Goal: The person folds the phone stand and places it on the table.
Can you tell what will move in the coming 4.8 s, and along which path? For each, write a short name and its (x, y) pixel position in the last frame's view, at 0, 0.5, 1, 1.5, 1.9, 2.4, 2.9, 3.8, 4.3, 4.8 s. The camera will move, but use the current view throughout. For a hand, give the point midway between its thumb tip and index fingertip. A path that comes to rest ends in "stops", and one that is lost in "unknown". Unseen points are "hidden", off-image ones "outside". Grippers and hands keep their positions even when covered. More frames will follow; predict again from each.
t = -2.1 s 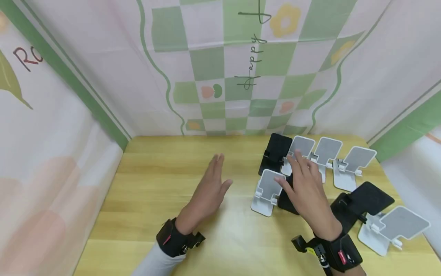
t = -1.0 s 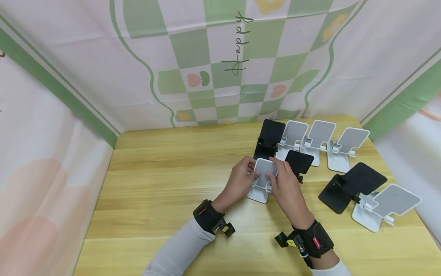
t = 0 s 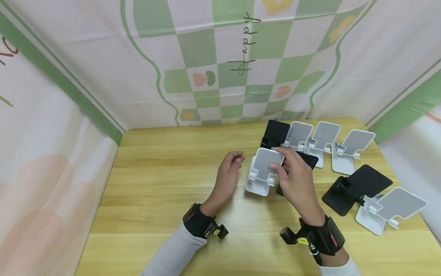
left hand: (250, 157) (258, 164) (266, 170) (262, 174) (260, 173) (262, 173) (267, 177) (268, 178) (264, 176) (262, 174)
right hand: (280, 158) (278, 157) (277, 157) (277, 157) (274, 167) (277, 167) (280, 163) (283, 161) (276, 153) (269, 157)

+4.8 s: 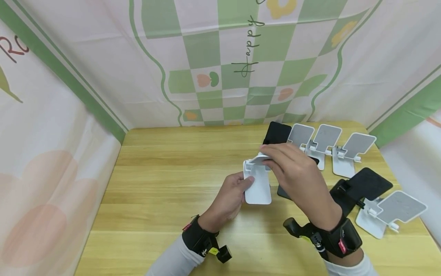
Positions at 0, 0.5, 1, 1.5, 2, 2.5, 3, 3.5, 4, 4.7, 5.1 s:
white folding phone stand: (258, 179) (256, 176) (251, 174) (246, 171) (245, 168) (245, 168) (245, 167) (244, 168) (241, 171) stops
left hand: (263, 174) (263, 172) (258, 167) (253, 164) (252, 162) (245, 161) (248, 162) (244, 162) (239, 165) stops
right hand: (270, 157) (266, 162) (262, 166) (259, 172) (255, 174) (257, 174) (255, 176) (269, 169) (260, 174) stops

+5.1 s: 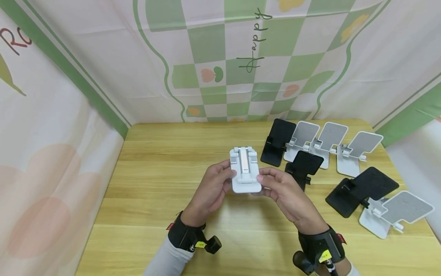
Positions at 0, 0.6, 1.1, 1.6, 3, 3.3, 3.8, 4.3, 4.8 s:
white folding phone stand: (245, 169) (244, 169) (219, 161) (168, 148) (162, 149) stops
left hand: (245, 166) (243, 167) (219, 164) (167, 150) (161, 151) (160, 152) (154, 139) (233, 173) (246, 179)
right hand: (263, 174) (263, 174) (252, 172) (268, 174) (280, 180) (286, 178) (325, 158) (318, 157) (319, 157)

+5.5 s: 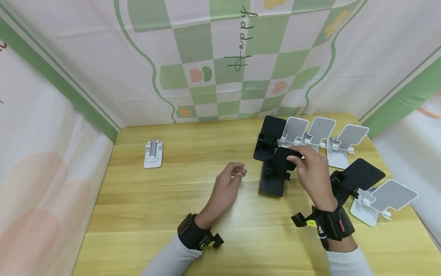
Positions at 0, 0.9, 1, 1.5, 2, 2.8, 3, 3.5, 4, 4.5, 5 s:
black folding phone stand: (277, 172) (257, 175) (256, 175) (256, 172) (254, 172) (254, 171) (254, 172) (256, 174) (255, 175) (253, 175) (252, 176)
left hand: (251, 169) (254, 172) (253, 172) (244, 159) (248, 168) (248, 169) (248, 169) (252, 171) (251, 171) stops
right hand: (297, 153) (273, 153) (272, 155) (267, 158) (266, 160) (265, 159) (265, 159) (268, 157) (267, 156) (271, 150) (267, 153)

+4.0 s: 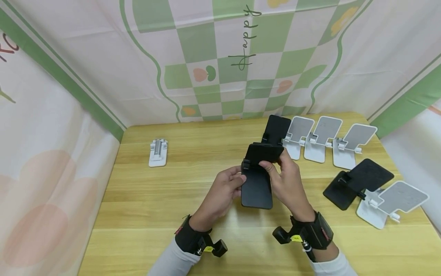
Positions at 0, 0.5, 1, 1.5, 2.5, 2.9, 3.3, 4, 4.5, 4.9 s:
black folding phone stand: (258, 175) (255, 175) (253, 176) (254, 177) (237, 172) (236, 170) (234, 170) (239, 171) stops
left hand: (254, 171) (252, 170) (251, 170) (251, 169) (239, 163) (239, 162) (237, 162) (237, 160) (240, 165) (240, 166)
right hand: (271, 156) (275, 149) (270, 153) (269, 154) (255, 175) (253, 179) (250, 183) (264, 166) (261, 170) (259, 172)

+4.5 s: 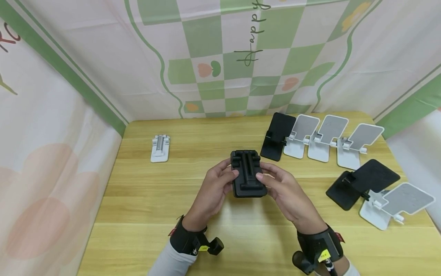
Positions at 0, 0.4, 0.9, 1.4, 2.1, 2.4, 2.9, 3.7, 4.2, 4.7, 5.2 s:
black folding phone stand: (248, 173) (247, 173) (247, 174) (229, 157) (184, 145) (177, 145) (177, 145) stops
left hand: (244, 164) (244, 165) (244, 165) (218, 162) (182, 162) (177, 163) (175, 162) (195, 159) (204, 162) stops
right hand: (265, 169) (263, 171) (264, 171) (247, 155) (201, 144) (193, 144) (194, 144) (232, 131) (291, 142) (379, 158) (388, 171)

